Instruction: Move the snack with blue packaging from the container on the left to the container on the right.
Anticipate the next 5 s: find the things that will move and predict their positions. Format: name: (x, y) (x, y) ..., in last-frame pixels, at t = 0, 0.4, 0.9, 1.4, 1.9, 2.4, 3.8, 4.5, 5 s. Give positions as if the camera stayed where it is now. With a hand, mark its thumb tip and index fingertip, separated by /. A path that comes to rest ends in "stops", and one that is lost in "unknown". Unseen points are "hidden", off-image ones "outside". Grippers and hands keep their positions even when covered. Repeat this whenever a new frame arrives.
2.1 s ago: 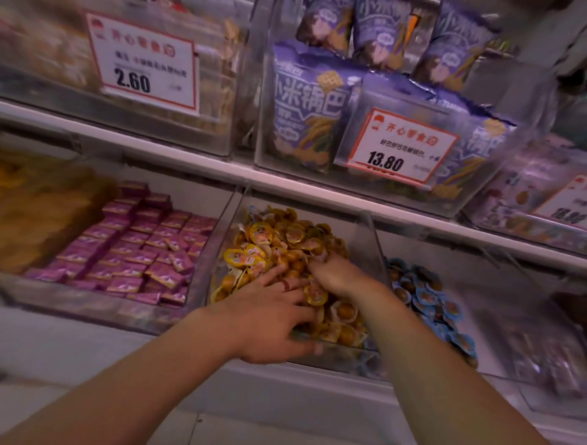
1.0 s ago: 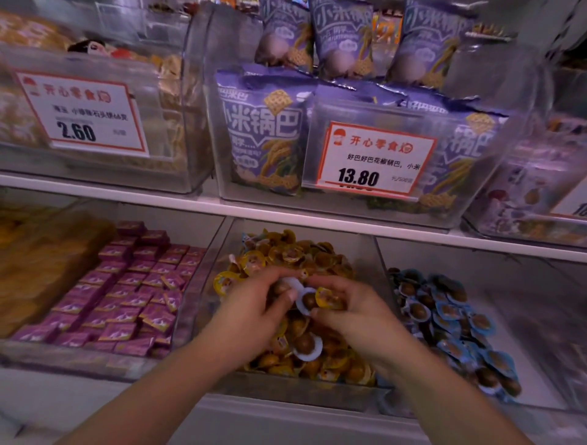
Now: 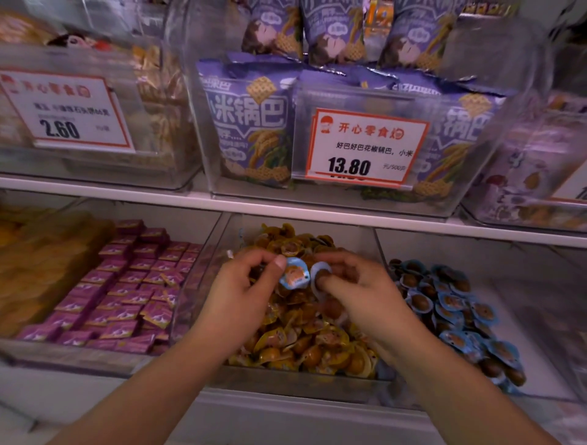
blue snack cup: (293, 273) (313, 287) hidden hidden hidden hidden hidden hidden hidden
blue snack cup: (321, 279) (335, 303) hidden hidden hidden hidden hidden hidden hidden
blue snack cup: hidden hidden hidden hidden hidden hidden (256, 311) (175, 279) (175, 278)
left hand: (282, 258)/(285, 269) (319, 292)/(312, 242) (247, 279)/(262, 274) (190, 305)/(209, 279) (192, 311)/(213, 287) (202, 319)/(218, 289) (199, 295)/(215, 279) (172, 257)/(195, 256) (176, 260)/(193, 260)
right hand: (320, 273)/(313, 261) (315, 270)/(302, 266) (426, 281)/(423, 276) (207, 335)/(209, 301) (294, 285)/(282, 271) (284, 332)/(270, 314) (261, 307)/(241, 296) (258, 282)/(241, 270) (248, 308)/(253, 297)

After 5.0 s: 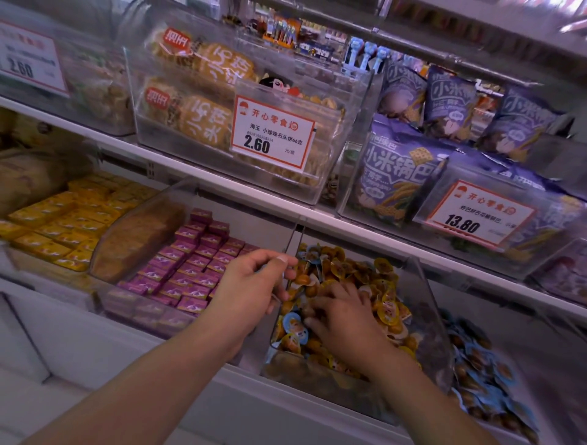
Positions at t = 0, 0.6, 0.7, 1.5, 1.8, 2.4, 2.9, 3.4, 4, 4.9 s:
blue snack cup: (278, 273) (272, 268) (270, 266) (287, 270) (328, 279) (491, 372) hidden hidden hidden hidden
bunch of blue snack cups: (294, 326) (315, 295) (336, 267) (342, 257) (374, 295) (480, 329) hidden hidden hidden hidden
left hand: (281, 258)/(296, 262) (286, 251)/(299, 257) (288, 250)/(300, 255) (304, 255)/(315, 255) (340, 273)/(349, 258) (418, 322)/(421, 288) (351, 295)/(352, 290) (294, 285)/(296, 261) (296, 283)/(300, 261) (337, 322)/(336, 316)
right hand: (307, 314)/(309, 305) (298, 300)/(296, 290) (321, 265)/(319, 259) (331, 259)/(333, 256) (363, 283)/(355, 285) (464, 295)/(464, 310) (453, 294)/(442, 294) (303, 290)/(297, 257) (303, 298)/(302, 282) (383, 296)/(380, 285)

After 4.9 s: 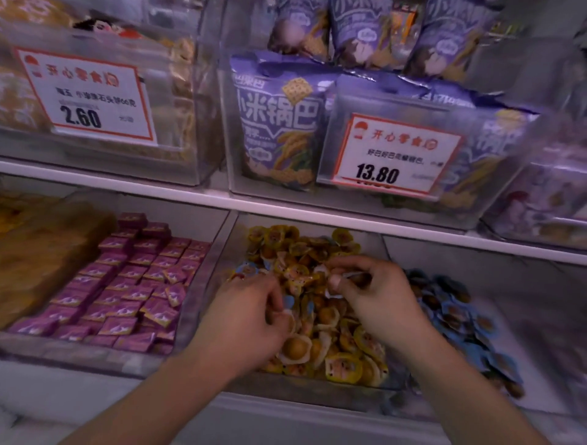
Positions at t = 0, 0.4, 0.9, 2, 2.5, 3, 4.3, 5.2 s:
bunch of blue snack cups: (287, 303) (295, 334) (293, 328) (315, 278) (443, 291) hidden hidden hidden
blue snack cup: (244, 271) (244, 271) (244, 271) (244, 271) (244, 271) (244, 271) (270, 268) (251, 317)
left hand: (278, 316)/(277, 308) (292, 312)/(301, 292) (313, 333)/(300, 317) (319, 284)/(327, 251) (372, 311)/(380, 272) (290, 281)/(305, 271) (217, 284)/(230, 277) (263, 304)/(274, 301)
right hand: (331, 275)/(327, 262) (337, 262)/(326, 263) (322, 284)/(313, 270) (318, 265)/(291, 269) (434, 265)/(432, 278) (424, 254)/(414, 251) (266, 269)/(277, 261) (240, 296)/(237, 268)

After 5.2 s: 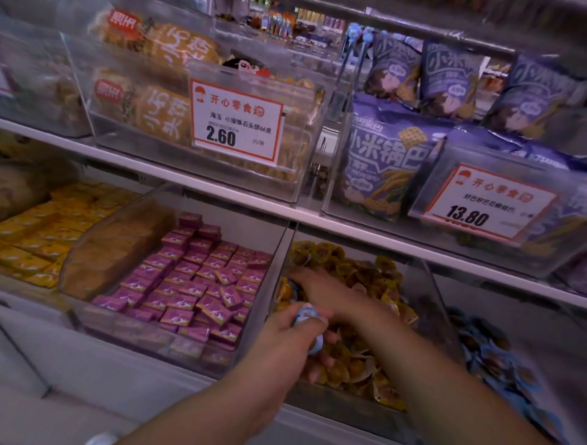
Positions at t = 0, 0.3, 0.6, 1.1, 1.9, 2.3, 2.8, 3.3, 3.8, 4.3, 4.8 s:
blue snack cup: (309, 328) (316, 333) (312, 326) (361, 294) hidden hidden hidden hidden hidden hidden hidden
blue snack cup: (295, 289) (311, 279) (327, 268) (411, 298) hidden hidden hidden hidden hidden hidden hidden
left hand: (320, 317)/(331, 316) (329, 328)/(340, 327) (324, 320)/(334, 318) (374, 298)/(365, 272) (406, 338)/(412, 330) (306, 299)/(313, 283) (276, 318)/(292, 286) stops
right hand: (286, 306)/(283, 279) (285, 310)/(288, 300) (312, 277)/(316, 268) (406, 289)/(396, 290) (568, 372)/(553, 393) (445, 316)/(427, 309) (288, 371)/(278, 339) (293, 332)/(281, 325) (261, 353)/(266, 355) (254, 378)/(286, 377) (262, 353)/(287, 374)

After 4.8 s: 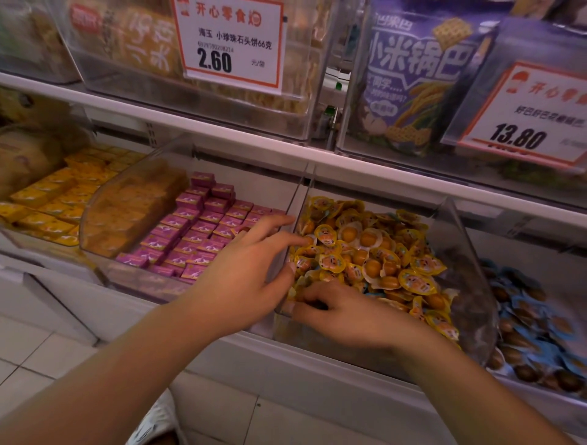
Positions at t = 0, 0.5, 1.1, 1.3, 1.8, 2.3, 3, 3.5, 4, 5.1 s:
blue snack cup: hidden (353, 258) (406, 250) (402, 253) (396, 282) (405, 278) hidden hidden hidden hidden
blue snack cup: hidden (343, 303) hidden hidden hidden (396, 270) hidden hidden hidden hidden
bunch of blue snack cups: hidden hidden hidden hidden hidden hidden hidden (424, 339) (414, 335) (394, 252)
left hand: (293, 266)/(309, 240) (323, 242)/(334, 230) (333, 310)/(342, 286) (332, 315)/(349, 295) (321, 298)/(340, 287) (372, 267)/(397, 226) (438, 356)/(436, 286) (373, 268)/(371, 244) (433, 348)/(440, 297) (414, 255)/(403, 257)
right hand: (280, 304)/(307, 323) (350, 259)/(349, 258) (400, 245)/(392, 246) (398, 250)/(388, 245) (387, 278)/(373, 273) (395, 241)/(371, 248) (507, 270)/(499, 269) (456, 279)/(446, 264) (465, 282)/(444, 268) (481, 266)/(458, 260)

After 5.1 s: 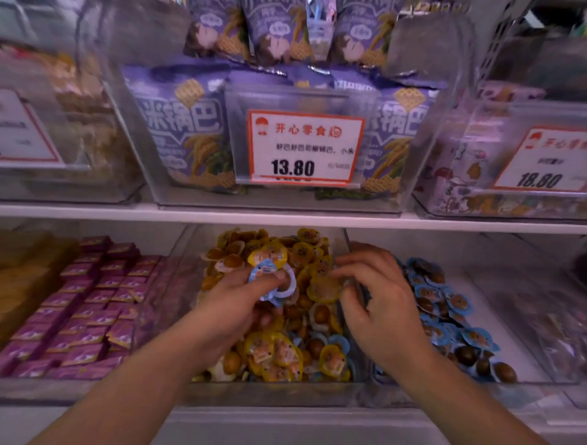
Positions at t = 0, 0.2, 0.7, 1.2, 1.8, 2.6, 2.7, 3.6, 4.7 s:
bunch of blue snack cups: (272, 281) (247, 286) (290, 301) hidden hidden hidden hidden hidden hidden
bunch of blue snack cups: hidden hidden hidden hidden hidden (327, 342) (328, 341) (344, 267) (393, 296)
left hand: (291, 280)/(287, 282) (254, 277)/(268, 278) (298, 331)/(285, 263) (327, 352)/(331, 323) (360, 379)/(350, 337) (325, 340)/(314, 331) (339, 355)/(318, 330) (344, 272)/(339, 245) (346, 353)/(339, 321)
right hand: (346, 276)/(331, 274) (303, 286)/(287, 278) (285, 272)/(270, 273) (389, 288)/(391, 291) (401, 272)/(380, 277) (370, 289)/(355, 287) (370, 288)/(354, 286) (369, 261)/(357, 244) (379, 290)/(371, 288)

